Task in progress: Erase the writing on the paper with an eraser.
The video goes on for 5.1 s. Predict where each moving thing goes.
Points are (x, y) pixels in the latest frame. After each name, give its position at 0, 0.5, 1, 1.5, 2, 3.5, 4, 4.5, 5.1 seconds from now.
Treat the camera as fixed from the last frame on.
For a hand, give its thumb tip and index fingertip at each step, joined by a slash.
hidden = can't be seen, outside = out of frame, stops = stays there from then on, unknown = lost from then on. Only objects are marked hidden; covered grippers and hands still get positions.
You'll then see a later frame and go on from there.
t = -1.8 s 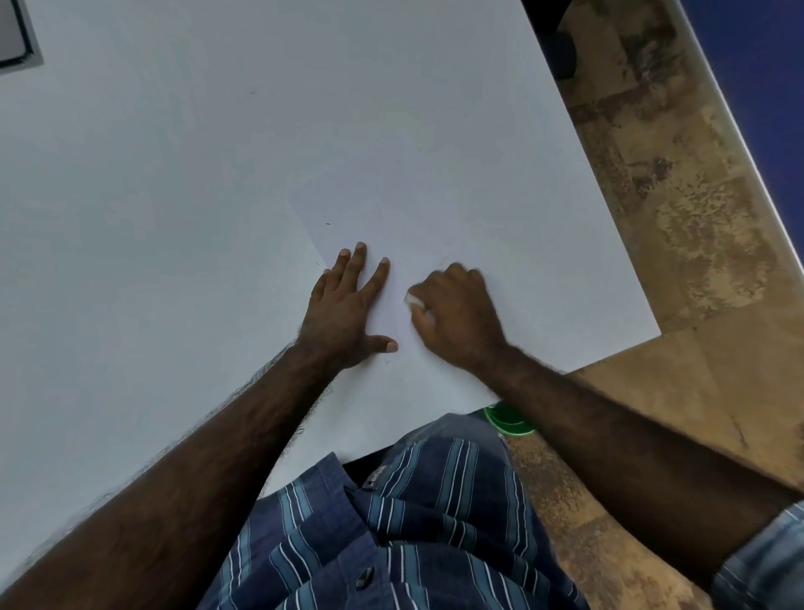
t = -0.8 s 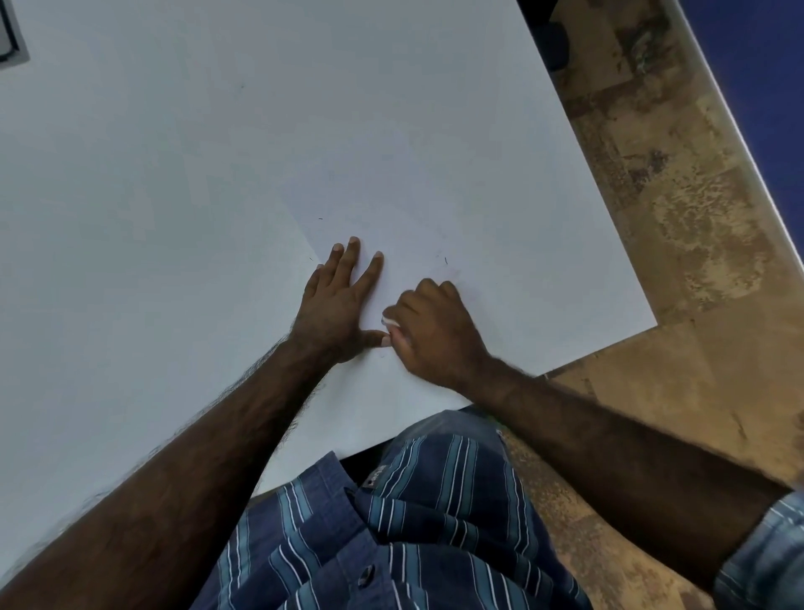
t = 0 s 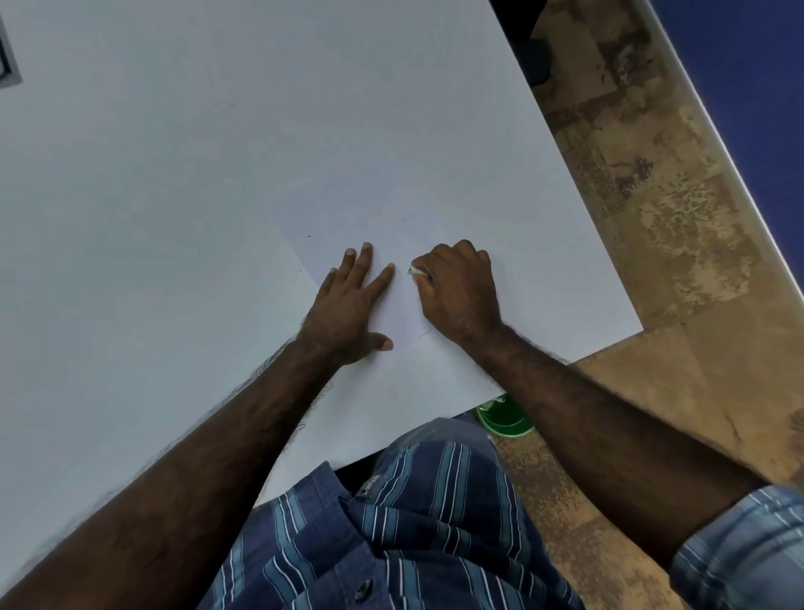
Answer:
small white eraser: (417, 272) (431, 287) (406, 315) (393, 327) (392, 331) (433, 258) (436, 247) (439, 240) (408, 264)
left hand: (393, 342)/(388, 256) (392, 341)/(387, 256) (394, 341)/(386, 256) (393, 342)/(386, 257) (393, 341)/(386, 257) (413, 322)/(395, 248) stops
right hand: (427, 274)/(423, 271) (442, 291)/(438, 290) (416, 315)/(412, 316) (407, 324)/(401, 321) (402, 332)/(401, 327) (445, 263)/(443, 262) (448, 250)/(445, 253) (452, 245)/(449, 248) (418, 263)/(418, 264)

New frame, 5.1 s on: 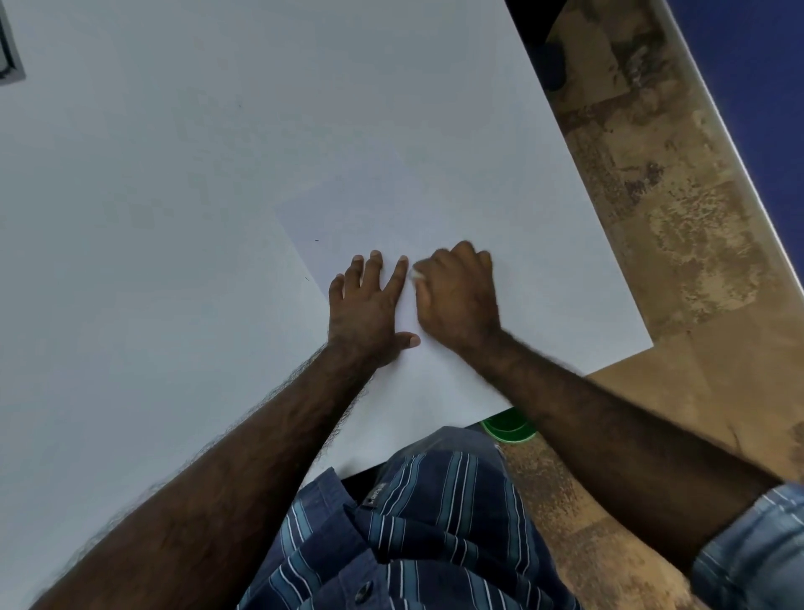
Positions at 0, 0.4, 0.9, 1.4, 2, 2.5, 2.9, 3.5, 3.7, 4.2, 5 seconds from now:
small white eraser: (416, 274) (421, 248) (415, 237) (427, 224) (443, 307) (436, 323) (431, 323) (465, 282) (429, 321) (441, 294) (426, 299)
right hand: (426, 274)/(425, 275) (431, 250)/(431, 251) (425, 240)/(423, 242) (436, 229)/(433, 226) (448, 315)/(450, 311) (441, 325)/(444, 320) (436, 327)/(437, 320) (473, 287)/(474, 286) (436, 325)/(438, 318) (448, 299)/(447, 293) (433, 303)/(434, 298)

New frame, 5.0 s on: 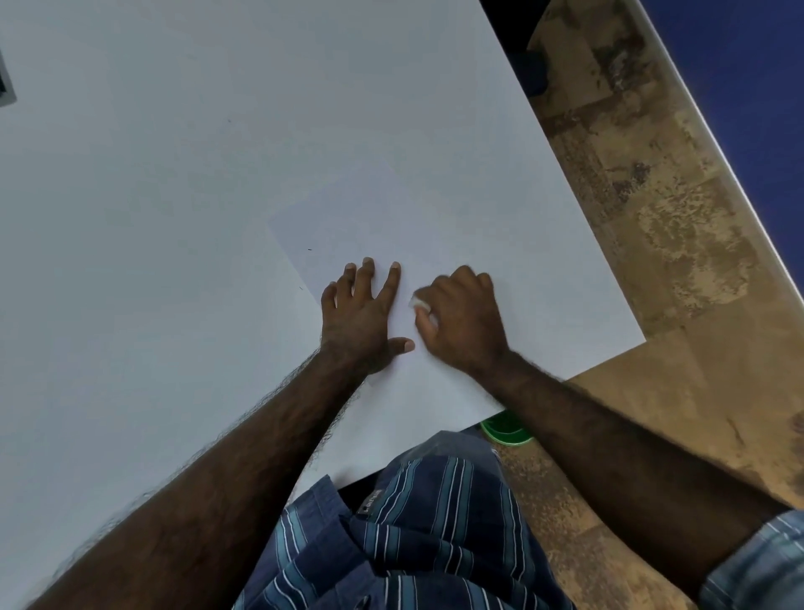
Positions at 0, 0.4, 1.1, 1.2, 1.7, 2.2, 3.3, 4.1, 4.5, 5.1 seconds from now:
small white eraser: (420, 303) (406, 316) (444, 293) (444, 293) (453, 292) (439, 312) (415, 273) (406, 236) (402, 215) (383, 212)
left hand: (415, 340)/(391, 260) (417, 340)/(392, 260) (429, 330)/(407, 249) (429, 334)/(410, 252) (427, 335)/(410, 253) (427, 335)/(410, 252) (434, 337)/(389, 242) (430, 334)/(377, 241) stops
right hand: (426, 307)/(427, 302) (413, 320)/(414, 317) (451, 297)/(446, 298) (452, 299)/(447, 296) (462, 296)/(461, 293) (446, 315)/(447, 311) (422, 273)/(422, 273) (408, 235)/(414, 236) (406, 217)/(412, 217) (388, 212)/(390, 210)

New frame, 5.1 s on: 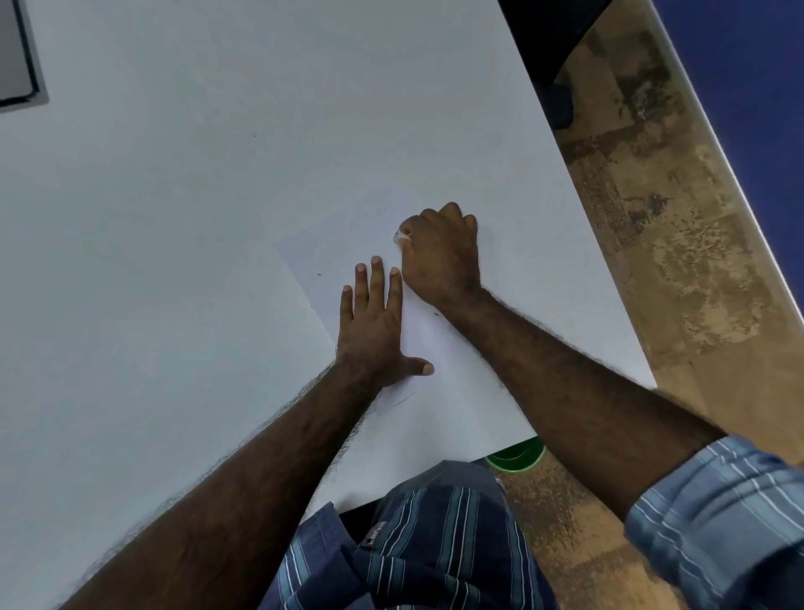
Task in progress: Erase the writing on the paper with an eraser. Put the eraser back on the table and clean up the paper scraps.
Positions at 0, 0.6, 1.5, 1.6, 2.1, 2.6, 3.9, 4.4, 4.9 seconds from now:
small white eraser: (401, 238) (435, 231) (496, 291) (497, 291) (501, 267) (466, 285) hidden (239, 267) (239, 267)
white sheet of paper: (383, 299) (383, 299) (383, 299) (383, 299) (383, 299) (383, 299) (383, 299) (379, 294) (368, 289)
left hand: (437, 364)/(392, 267) (435, 368)/(389, 267) (496, 260)/(507, 283) (503, 259)/(504, 285) (472, 289)/(469, 264) (455, 280)/(461, 288) (253, 269)/(243, 259) (309, 311)/(288, 281) (301, 315)/(281, 276)
right hand: (406, 238)/(408, 237) (439, 228)/(436, 227) (495, 289)/(486, 295) (500, 285)/(489, 289) (500, 271)/(509, 263) (471, 280)/(471, 276) (409, 327)/(407, 301) (341, 323)/(336, 294) (300, 327)/(299, 280)

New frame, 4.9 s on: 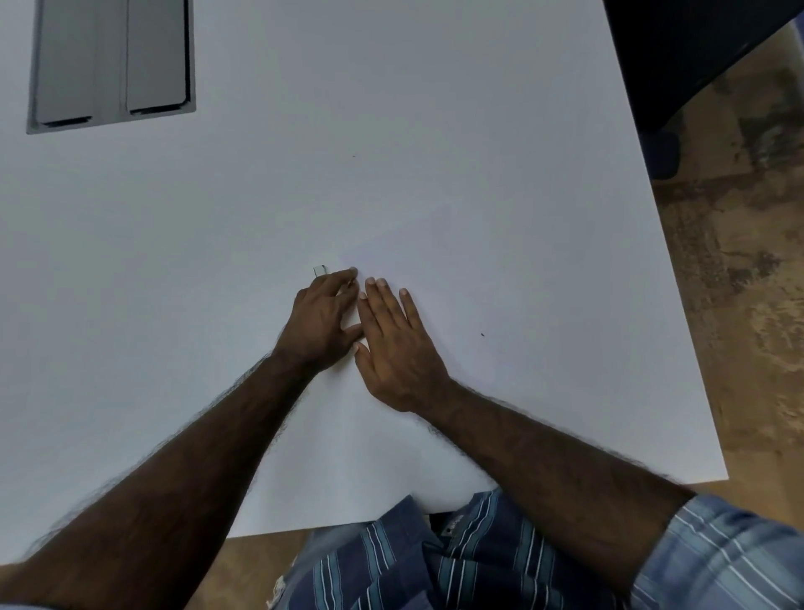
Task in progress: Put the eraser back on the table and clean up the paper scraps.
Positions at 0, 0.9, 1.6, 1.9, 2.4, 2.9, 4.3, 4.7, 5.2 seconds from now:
white sheet of paper: (431, 314) (434, 319) (434, 319) (434, 319) (438, 304) (453, 292) (423, 214) (422, 205) (429, 209)
left hand: (364, 326)/(353, 287) (368, 328)/(353, 290) (369, 330)/(351, 294) (370, 321)/(348, 303) (398, 273)/(365, 256) (417, 241)/(412, 228) (355, 170)/(358, 157) (345, 174)/(350, 157) (358, 180)/(362, 167)
right hand: (362, 338)/(370, 294) (423, 353)/(457, 316) (458, 333)/(507, 308) (433, 368)/(481, 334) (433, 376)/(478, 342) (461, 373)/(497, 349) (317, 367)/(344, 321) (414, 330)/(461, 306) (356, 390)/(390, 340)

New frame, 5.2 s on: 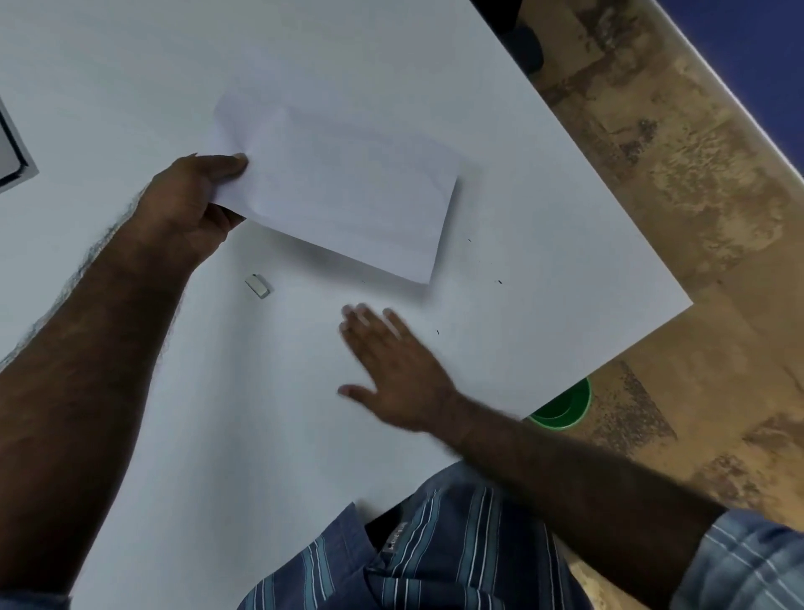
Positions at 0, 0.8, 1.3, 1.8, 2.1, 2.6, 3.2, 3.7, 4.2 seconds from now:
white sheet of paper: (333, 169) (329, 188) (317, 208) (301, 211) (324, 224) (325, 220) (319, 218) stops
left hand: (247, 165)/(247, 154) (245, 159)/(258, 150) (247, 163)/(256, 162) (235, 157)/(236, 149) (258, 168)/(244, 154) (370, 281)/(360, 213) (355, 280)/(343, 215) (347, 285)/(347, 236) (324, 325)/(355, 268)
right hand: (342, 378)/(353, 316) (374, 313)/(395, 265) (367, 369)/(374, 317) (384, 318)/(411, 271) (379, 320)/(407, 272) (379, 321)/(409, 271) (388, 327)/(405, 273) (347, 416)/(349, 350) (412, 356)/(429, 293)

